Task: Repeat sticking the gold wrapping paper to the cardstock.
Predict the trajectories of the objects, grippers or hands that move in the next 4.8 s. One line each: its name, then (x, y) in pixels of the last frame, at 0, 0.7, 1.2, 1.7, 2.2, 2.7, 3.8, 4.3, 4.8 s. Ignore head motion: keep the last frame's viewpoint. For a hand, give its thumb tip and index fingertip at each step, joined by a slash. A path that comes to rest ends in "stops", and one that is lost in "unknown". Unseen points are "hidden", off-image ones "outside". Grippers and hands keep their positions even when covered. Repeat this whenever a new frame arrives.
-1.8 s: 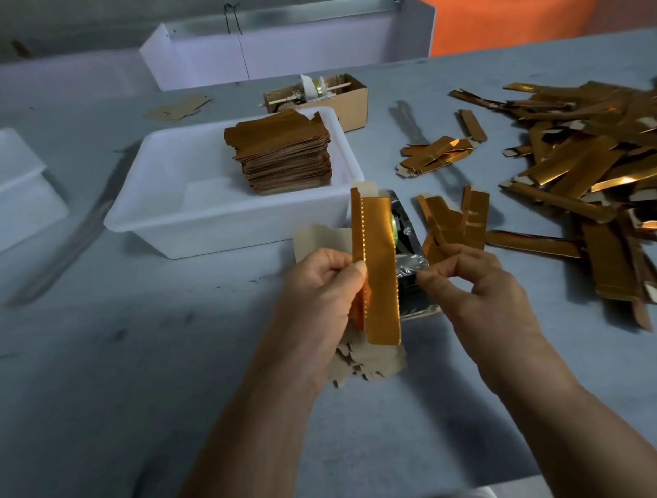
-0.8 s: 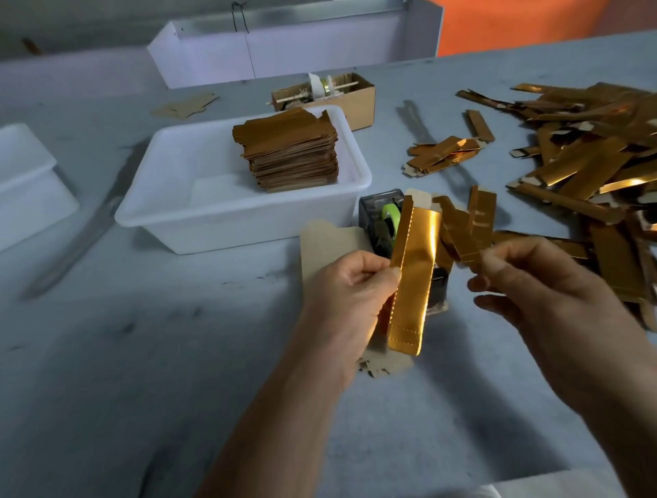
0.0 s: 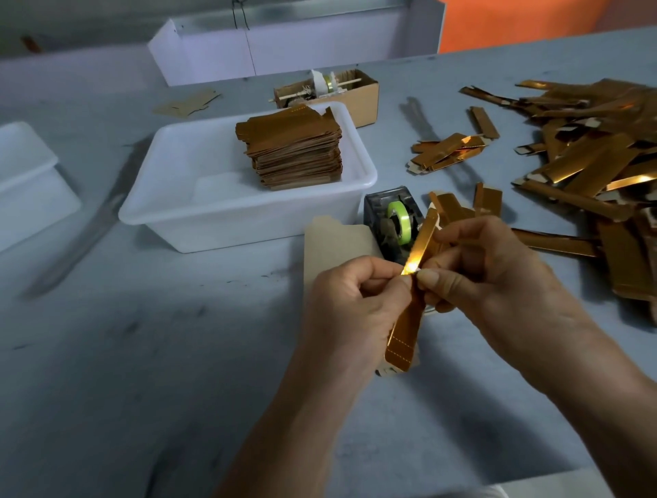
gold foil cardstock sleeve: (414, 285) (411, 296) (424, 261) (421, 273) (482, 196) (482, 221) stops
gold foil cardstock sleeve: (338, 244) (338, 244) (338, 244) (338, 244) (338, 244) (333, 259) (394, 284) (381, 275) (400, 302)
left hand: (411, 272)/(418, 272) (406, 271)/(416, 288) (406, 242)/(415, 263) (409, 253)/(411, 278) (330, 260)/(290, 254) (314, 277)/(307, 281) (397, 283)/(382, 256) (410, 280)/(401, 264) (397, 291)/(411, 279)
right hand: (412, 274)/(431, 239) (405, 280)/(418, 261) (415, 280)/(434, 266) (420, 277)/(396, 263) (481, 189)/(480, 170) (481, 191)/(485, 174) (403, 302)/(407, 272) (413, 280)/(405, 285) (416, 289)/(414, 266)

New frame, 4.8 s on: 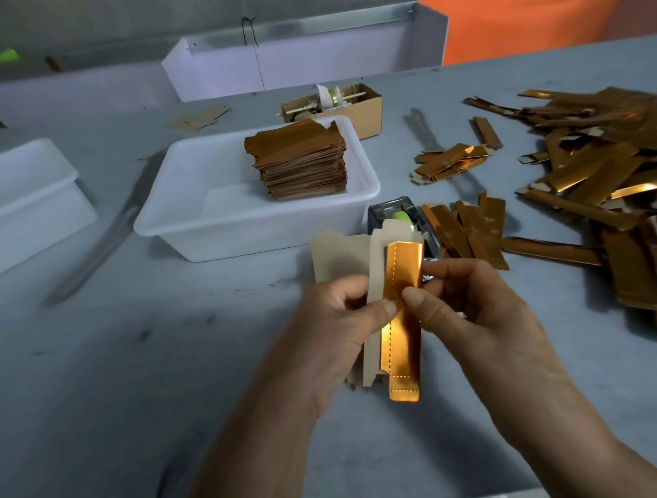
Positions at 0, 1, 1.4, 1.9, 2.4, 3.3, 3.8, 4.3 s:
gold foil cardstock sleeve: (396, 310) (409, 279) (408, 282) (370, 275) (390, 280) (425, 287) (418, 280) (404, 292)
left hand: (399, 300)/(412, 288) (392, 341)/(383, 304) (394, 276)/(397, 271) (352, 275)/(358, 275) (372, 280)/(379, 279) (413, 278)/(415, 278) (409, 279)/(413, 274) (415, 289)/(423, 284)
right hand: (415, 297)/(415, 276) (401, 264)/(383, 277) (401, 233)/(403, 254) (435, 259)/(432, 276) (425, 265)/(425, 279) (429, 288)/(431, 299) (484, 278)/(460, 275) (427, 291)/(402, 248)

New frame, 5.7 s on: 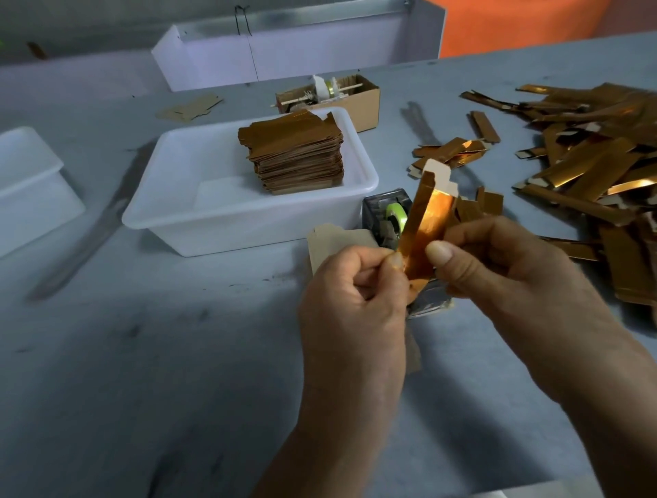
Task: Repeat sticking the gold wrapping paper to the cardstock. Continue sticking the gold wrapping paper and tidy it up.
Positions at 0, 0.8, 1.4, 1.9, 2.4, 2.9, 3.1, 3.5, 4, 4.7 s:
gold foil cardstock sleeve: (423, 238) (498, 212) (505, 231) stops
gold foil cardstock sleeve: (337, 241) (337, 241) (348, 269) (346, 268) (336, 204) (388, 265) (392, 278) (395, 277) (412, 307) (409, 315)
left hand: (403, 252)/(415, 253) (340, 270)/(305, 286) (334, 284)/(324, 305) (343, 286)/(325, 290) (306, 243)/(325, 257) (397, 278)/(376, 253) (395, 285)/(380, 259) (392, 283)/(389, 269) (415, 290)/(415, 294) (385, 280)/(377, 279)
right hand: (448, 257)/(431, 245) (495, 192)/(501, 183) (426, 239)/(425, 220) (401, 262)/(401, 243) (417, 241)/(418, 214) (421, 296)/(413, 295) (408, 297)/(421, 303) (398, 297)/(411, 288) (427, 279)/(428, 265) (401, 281)/(389, 273)

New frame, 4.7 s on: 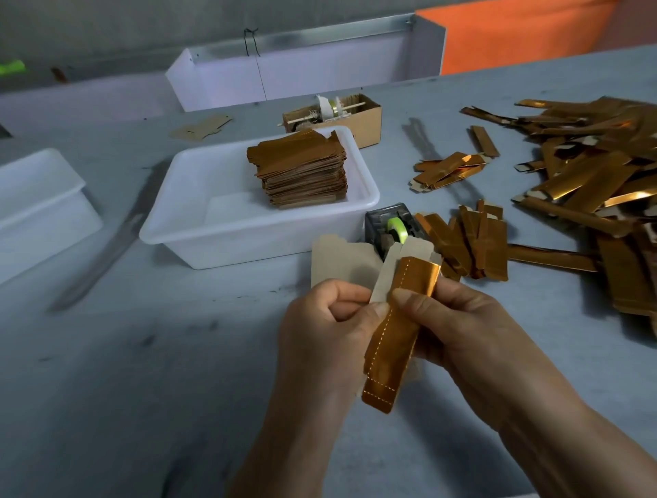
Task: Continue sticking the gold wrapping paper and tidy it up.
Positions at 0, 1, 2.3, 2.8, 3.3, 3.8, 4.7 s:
gold foil cardstock sleeve: (398, 323) (399, 307) (376, 303) (383, 295) (442, 294) (437, 291) (434, 301)
left hand: (384, 292)/(378, 291) (377, 287)/(381, 292) (359, 288)/(364, 295) (364, 281)/(372, 286) (424, 277)/(427, 276) (419, 277)/(423, 279) (434, 285)/(441, 295)
right hand: (400, 292)/(388, 285) (397, 263)/(385, 281) (422, 264)/(413, 272) (435, 277)/(441, 294) (429, 302)/(434, 307) (458, 294)/(458, 304) (428, 298)/(447, 272)

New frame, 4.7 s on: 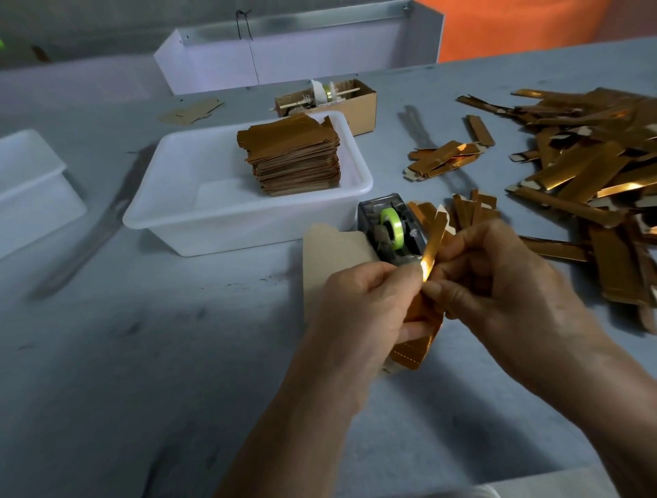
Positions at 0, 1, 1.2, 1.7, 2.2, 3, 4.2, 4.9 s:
gold foil cardstock sleeve: (426, 287) (421, 246) (423, 259) (427, 274) (497, 220) (509, 220) stops
gold foil cardstock sleeve: (334, 255) (334, 255) (334, 255) (334, 255) (340, 273) (383, 272) (367, 250) (405, 296)
left hand: (426, 272)/(432, 282) (401, 266)/(412, 272) (399, 276)/(413, 284) (373, 287)/(372, 292) (327, 298)/(314, 302) (396, 291)/(370, 276) (376, 266)/(379, 254) (397, 268)/(406, 268)
right hand: (420, 285)/(440, 258) (419, 285)/(413, 265) (411, 294)/(400, 289) (435, 280)/(411, 274) (498, 206)/(518, 185) (418, 291)/(392, 274) (380, 271)/(384, 252) (395, 268)/(380, 258)

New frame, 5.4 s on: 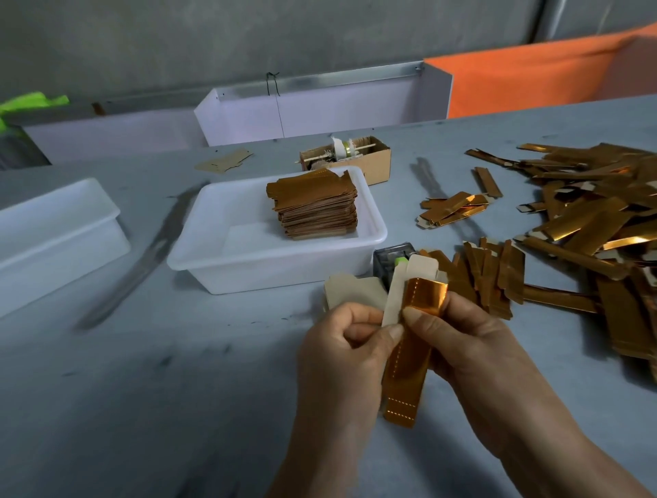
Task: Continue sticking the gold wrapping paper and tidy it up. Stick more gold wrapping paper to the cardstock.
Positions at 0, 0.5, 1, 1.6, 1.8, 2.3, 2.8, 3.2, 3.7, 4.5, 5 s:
gold foil cardstock sleeve: (413, 341) (418, 318) (399, 347) (392, 330) (409, 330) (428, 329) (429, 328) (438, 336) (431, 329) (437, 341) (445, 312)
left hand: (398, 316)/(391, 316) (403, 365)/(395, 341) (381, 335)/(385, 337) (377, 321)/(382, 325) (393, 320)/(400, 326) (411, 315)/(416, 321) (414, 314)/(415, 316) (423, 318)/(422, 318) (420, 326)/(420, 319) (430, 325)/(441, 329) (426, 317)/(446, 330)
right hand: (410, 314)/(397, 298) (410, 307)/(389, 321) (423, 303)/(408, 321) (424, 306)/(427, 320) (421, 308)/(424, 320) (443, 303)/(429, 312) (438, 324)/(442, 340) (437, 330)/(436, 340) (483, 323)/(476, 329) (431, 326)/(451, 305) (430, 316)/(450, 292)

